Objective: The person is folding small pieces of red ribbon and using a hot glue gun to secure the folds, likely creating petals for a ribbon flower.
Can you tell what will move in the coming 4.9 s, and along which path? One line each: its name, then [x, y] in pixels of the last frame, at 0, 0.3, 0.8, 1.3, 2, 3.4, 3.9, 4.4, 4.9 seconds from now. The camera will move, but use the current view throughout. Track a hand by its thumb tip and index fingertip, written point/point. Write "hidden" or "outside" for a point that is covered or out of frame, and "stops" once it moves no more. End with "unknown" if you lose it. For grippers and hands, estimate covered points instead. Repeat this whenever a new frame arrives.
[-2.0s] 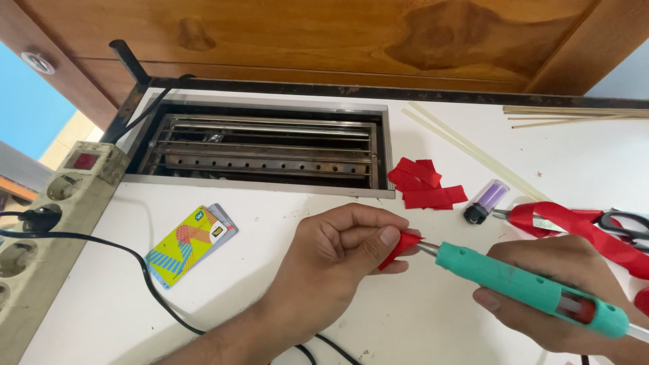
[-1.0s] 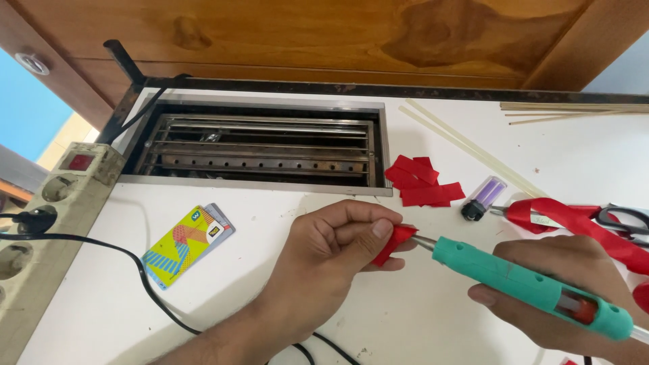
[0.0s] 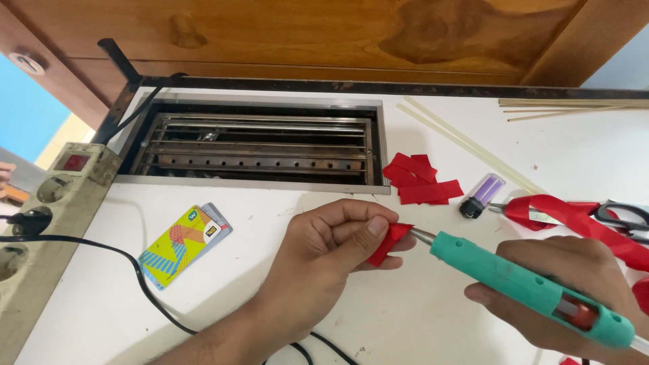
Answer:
teal hot glue gun: [529, 289] [513, 294] [521, 295] [513, 285] [473, 260] [455, 287] stops
small folded red ribbon piece: [391, 240] [389, 240] [388, 237] [389, 233] [378, 223] [386, 245] [366, 241] [371, 247] [360, 241]
left hand: [382, 223]/[398, 218] [381, 223]/[397, 216] [379, 220]/[394, 216] [379, 221]/[392, 216] [369, 210]/[381, 206] [383, 251]/[375, 225] [386, 241]/[390, 231] [389, 245]/[384, 236] [382, 243]/[373, 228]
right hand: [467, 297]/[496, 290] [458, 303]/[494, 295] [461, 303]/[496, 295] [460, 291]/[482, 284] [480, 334]/[464, 254] [401, 250]/[391, 249] unknown

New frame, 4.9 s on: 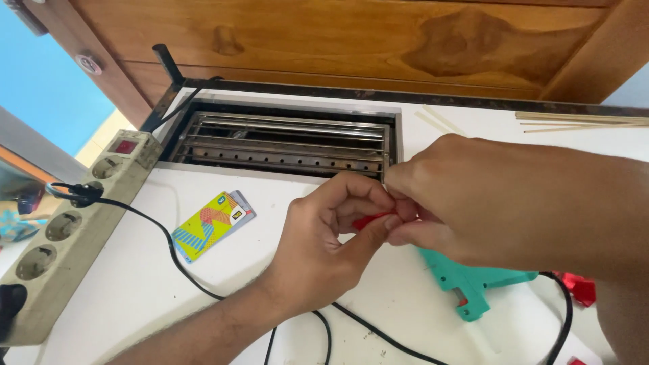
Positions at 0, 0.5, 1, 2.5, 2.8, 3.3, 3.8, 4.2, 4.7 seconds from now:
teal hot glue gun: [462, 277] [462, 277] [462, 277] [479, 239] [478, 237] [489, 233] [489, 269] [476, 290] [456, 284]
small folded red ribbon piece: [375, 220] [396, 209] [394, 211] [391, 225] [390, 224] [390, 221] [389, 208] [392, 215] [428, 245]
left hand: [395, 221]/[388, 208] [389, 213]/[383, 201] [378, 205]/[399, 202] [378, 225]/[396, 220] [377, 225]/[395, 218] [376, 222]/[394, 216] [379, 209]/[395, 202] [383, 214]/[397, 213] [420, 243]/[432, 234]
right hand: [394, 234]/[433, 230] [416, 217]/[469, 233] [523, 285]/[476, 242] [469, 250]/[457, 278] [462, 248]/[457, 275] [475, 248]/[465, 258] [525, 297]/[486, 265] [515, 318]/[474, 283] [456, 267]/[447, 243]

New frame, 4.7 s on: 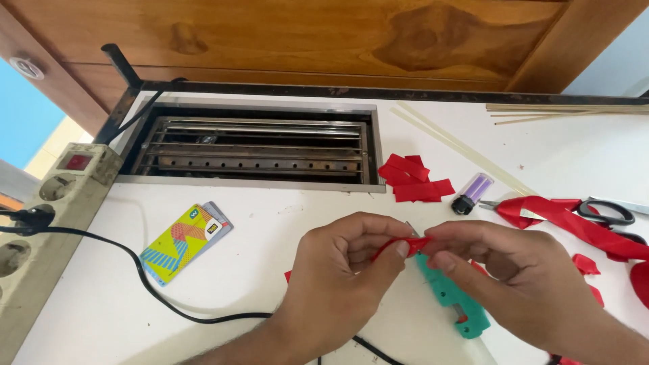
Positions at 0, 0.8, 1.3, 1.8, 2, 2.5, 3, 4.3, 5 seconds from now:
small folded red ribbon piece: [411, 245] [402, 245] [399, 241] [404, 239] [407, 238] [413, 240] [404, 241] [414, 249] [408, 281]
left hand: [404, 247]/[415, 236] [405, 252]/[409, 238] [400, 246]/[404, 231] [404, 246]/[406, 227] [409, 248]/[408, 227] [409, 242]/[408, 220] [404, 247]/[418, 231] [419, 257]/[422, 243] [429, 258]/[428, 247]
right hand: [439, 264]/[428, 240] [432, 241]/[427, 238] [422, 255]/[418, 241] [429, 246]/[424, 240] [425, 252]/[424, 244] [441, 256]/[428, 237] [431, 258]/[428, 237] [431, 259]/[430, 254] [456, 272]/[434, 266]

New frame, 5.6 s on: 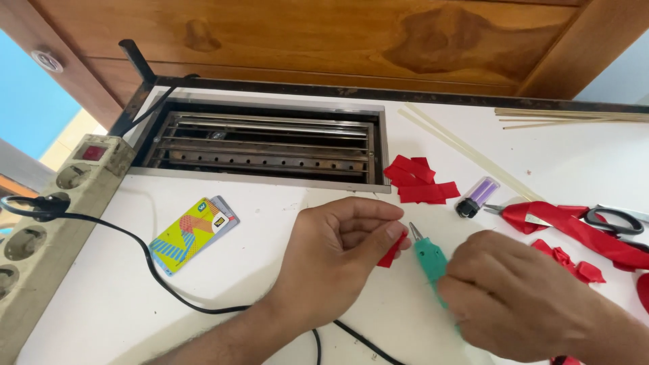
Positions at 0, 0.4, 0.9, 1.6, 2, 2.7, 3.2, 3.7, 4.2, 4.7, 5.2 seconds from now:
small folded red ribbon piece: [392, 250] [388, 247] [384, 238] [400, 250] [424, 260] [420, 243] [423, 244] [425, 242] [430, 243] [431, 245] [437, 255]
left hand: [400, 227]/[403, 219] [390, 223]/[393, 209] [387, 213]/[385, 202] [402, 230]/[408, 216] [418, 248]/[421, 226] [412, 246]/[423, 236] [424, 267]/[433, 241] [428, 265]/[435, 246] [422, 255]/[427, 243] [420, 254]/[427, 241] [428, 266]/[435, 248]
right hand: [454, 291]/[447, 291] [484, 233]/[482, 224] [485, 281]/[460, 255] [420, 286]/[393, 261] [428, 265]/[425, 255] [425, 265]/[427, 254] [441, 259]/[437, 245] [440, 262]/[438, 250] [472, 282]/[456, 219] [490, 331]/[471, 255] [445, 299]/[450, 266]

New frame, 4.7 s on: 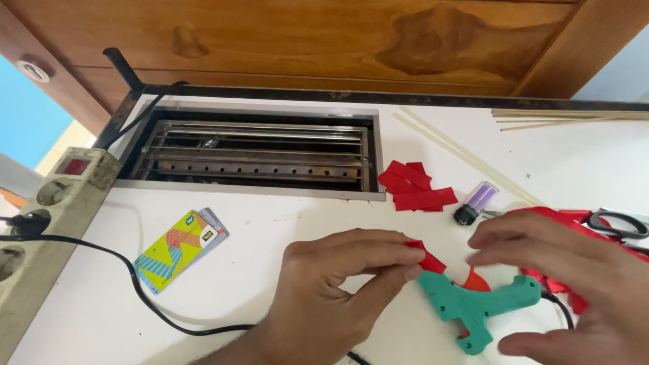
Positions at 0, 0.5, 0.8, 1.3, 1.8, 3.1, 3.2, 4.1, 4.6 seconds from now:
teal hot glue gun: [464, 302] [464, 302] [464, 302] [464, 302] [464, 302] [536, 276] [536, 275] [542, 281] [544, 283]
small folded red ribbon piece: [426, 258] [434, 266] [427, 269] [429, 268] [417, 256] [401, 248] stops
left hand: [415, 267]/[422, 254] [424, 280]/[430, 260] [428, 287]/[433, 258] [415, 275]/[433, 266] [398, 256]/[417, 249] [386, 244]/[400, 242] [389, 247]/[401, 244] stops
right hand: [491, 344]/[470, 264] [443, 311]/[448, 278] [440, 290]/[441, 278] [439, 289]/[440, 275] [495, 327]/[449, 257] [496, 285]/[491, 309] [490, 285]/[489, 308] [485, 294]/[491, 305] [490, 297]/[496, 310]

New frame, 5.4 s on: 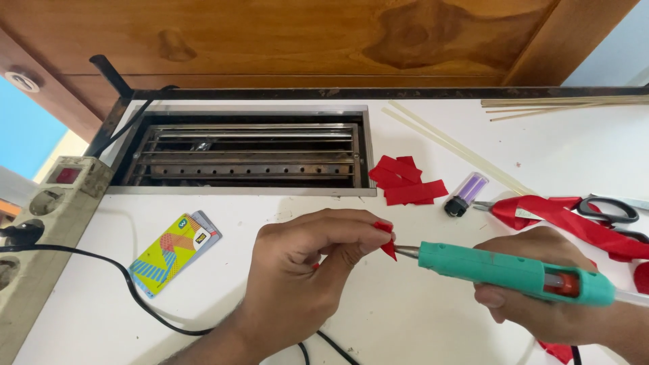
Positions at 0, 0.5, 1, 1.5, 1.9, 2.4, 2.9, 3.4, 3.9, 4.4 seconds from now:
teal hot glue gun: [517, 274] [509, 273] [501, 259] [461, 283] stops
small folded red ribbon piece: [387, 240] [385, 239] [362, 216] [389, 237] [414, 261] [423, 263] [424, 261] [432, 260] [422, 257] [408, 251]
left hand: [370, 237]/[383, 240] [364, 239]/[385, 245] [347, 219]/[355, 212] [375, 243]/[382, 227] [402, 267]/[412, 248] [408, 270]/[418, 257] [399, 270]/[420, 270] [415, 274]/[429, 254] [411, 274]/[401, 222] [404, 261]/[412, 232]
right hand: [470, 288]/[485, 305] [469, 290]/[487, 303] [478, 276]/[474, 256] [515, 274]/[452, 230] [431, 291]/[442, 279] [431, 279]/[440, 275] [428, 283]/[425, 259] [430, 273]/[423, 261] [436, 271]/[428, 261] [423, 291]/[433, 249]

